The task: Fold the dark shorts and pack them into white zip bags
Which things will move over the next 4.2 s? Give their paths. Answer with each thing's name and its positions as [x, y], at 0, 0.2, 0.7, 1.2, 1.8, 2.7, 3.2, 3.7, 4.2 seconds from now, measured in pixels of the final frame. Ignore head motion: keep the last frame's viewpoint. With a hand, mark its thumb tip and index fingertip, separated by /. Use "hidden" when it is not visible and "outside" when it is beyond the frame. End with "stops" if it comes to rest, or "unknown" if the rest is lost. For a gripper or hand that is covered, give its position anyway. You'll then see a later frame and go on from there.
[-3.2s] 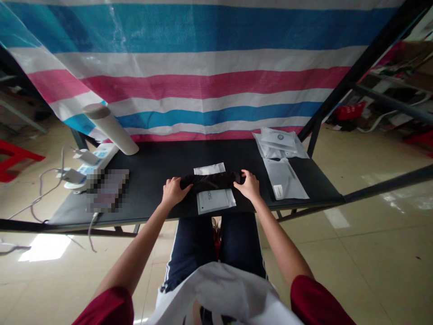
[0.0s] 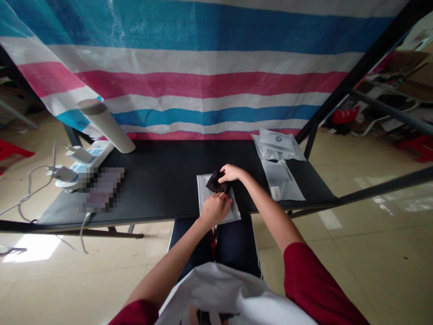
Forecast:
dark shorts: [216, 183] [223, 182] [236, 171] [222, 184] [224, 187] hidden hidden hidden hidden
white zip bag with logo: [218, 196] [210, 194] [208, 191] [204, 179] [207, 189] [209, 188] [209, 190] [210, 198] [199, 197]
left hand: [231, 201]/[228, 202] [233, 203]/[223, 201] [221, 198]/[217, 201] [213, 187]/[213, 192] [219, 190]/[220, 194] [226, 207]/[226, 188] [223, 213]/[223, 213] [224, 218]/[231, 219] [206, 221]/[211, 222]
right hand: [220, 183]/[221, 178] [225, 181]/[227, 180] [241, 170]/[238, 168] [223, 187]/[223, 182] [218, 184]/[225, 190] [229, 196]/[226, 195] [225, 208]/[230, 206] [223, 185]/[229, 185] [220, 175]/[223, 178]

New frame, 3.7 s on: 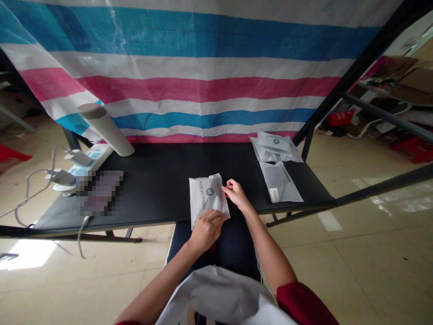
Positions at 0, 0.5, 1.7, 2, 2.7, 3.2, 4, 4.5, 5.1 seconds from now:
white zip bag with logo: [208, 200] [198, 199] [149, 155] stops
white zip bag with barcode label: [280, 182] [280, 182] [274, 180] [234, 189] [208, 198] [203, 193] [208, 195] [210, 197] [215, 206]
left hand: [223, 220]/[230, 220] [205, 223]/[209, 224] [174, 175]/[160, 167] [175, 173]/[161, 165] [214, 170]/[215, 172] [210, 167]/[212, 169] [208, 187]/[205, 173] [211, 189]/[207, 176] [208, 183]/[205, 173]
right hand: [221, 187]/[228, 187] [219, 177]/[222, 180] [271, 185]/[276, 174] [233, 198]/[236, 183] [218, 168]/[216, 171] [217, 201]/[217, 205] [213, 189]/[211, 187] [217, 190]/[219, 187] [228, 181]/[227, 181]

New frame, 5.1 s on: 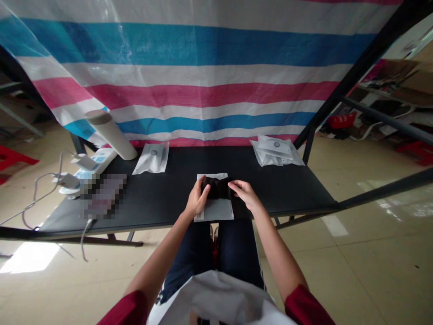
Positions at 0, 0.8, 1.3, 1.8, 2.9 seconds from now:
dark shorts: [218, 188] [213, 190] stops
left hand: [209, 186]/[206, 176] [187, 195]/[193, 189] [184, 189]/[187, 194] [179, 199]/[178, 199] [192, 202]/[182, 185]
right hand: [229, 184]/[228, 184] [236, 190]/[235, 183] [251, 185]/[244, 188] [231, 193]/[228, 188] [261, 186]/[264, 177]

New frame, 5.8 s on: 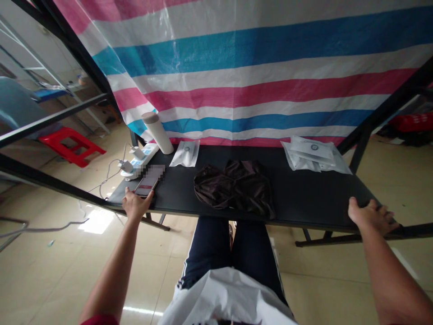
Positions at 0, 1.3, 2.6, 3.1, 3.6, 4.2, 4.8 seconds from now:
dark shorts: [234, 188] [234, 188] [234, 188] [240, 186] [249, 186] [240, 193] [239, 194]
right hand: [354, 198]/[372, 200] [353, 198]/[372, 200] [355, 199]/[374, 199] [355, 199]/[373, 201] [354, 199]/[372, 199] [257, 229]/[254, 199] [268, 218]/[260, 214]

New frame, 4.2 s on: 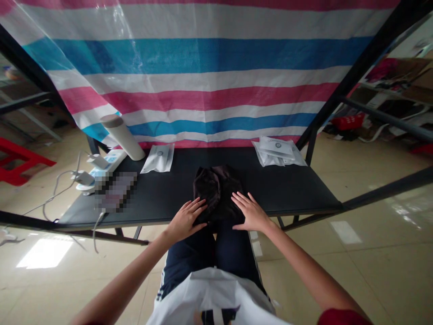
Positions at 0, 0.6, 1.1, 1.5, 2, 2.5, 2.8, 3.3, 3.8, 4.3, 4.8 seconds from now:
dark shorts: [218, 194] [217, 195] [217, 187] [217, 186] [217, 185] [217, 196] [217, 197] [217, 197] [218, 186] [220, 195] [219, 196]
left hand: [205, 225]/[209, 207] [196, 219]/[202, 214] [196, 192]/[193, 197] [198, 186]/[191, 181] [199, 188]/[196, 187] [191, 195]/[195, 195] [189, 195]/[195, 196] [200, 201]/[196, 189] [206, 200]/[202, 187] [220, 224]/[222, 210] [214, 217]/[218, 205]
right hand: [234, 226]/[230, 198] [243, 214]/[237, 211] [238, 188]/[239, 192] [234, 184]/[241, 177] [233, 184]/[233, 179] [241, 190]/[237, 191] [243, 195]/[237, 197] [238, 193]/[240, 187] [234, 169]/[235, 163] [216, 177]/[216, 172] [223, 174]/[225, 168]

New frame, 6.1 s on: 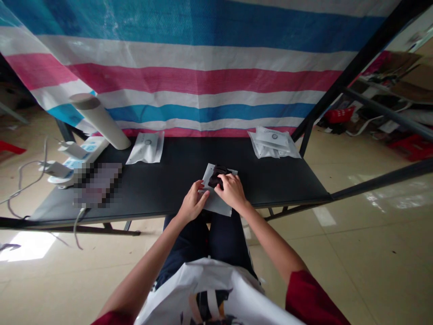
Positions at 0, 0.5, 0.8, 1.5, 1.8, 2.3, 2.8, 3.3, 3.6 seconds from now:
white zip bag with barcode label: [219, 195] [216, 190] [212, 190] [198, 188] [199, 186] [204, 188] stops
dark shorts: [219, 178] [216, 174] [218, 176] [235, 173] [222, 188] [216, 182] hidden hidden hidden
left hand: [208, 192]/[205, 183] [217, 197]/[217, 192] [230, 199]/[231, 199] [214, 194]/[212, 198] [209, 186]/[209, 191] [217, 188]/[215, 195] [220, 184]/[218, 189] [223, 195]/[218, 193] [217, 214]/[216, 209]
right hand: [218, 185]/[216, 178] [216, 165]/[216, 167] [215, 177]/[218, 170] [237, 167]/[233, 169] [225, 180]/[219, 181] [216, 177]/[215, 179] [216, 178]/[213, 183] [225, 179]/[221, 187] [218, 204]/[223, 204]

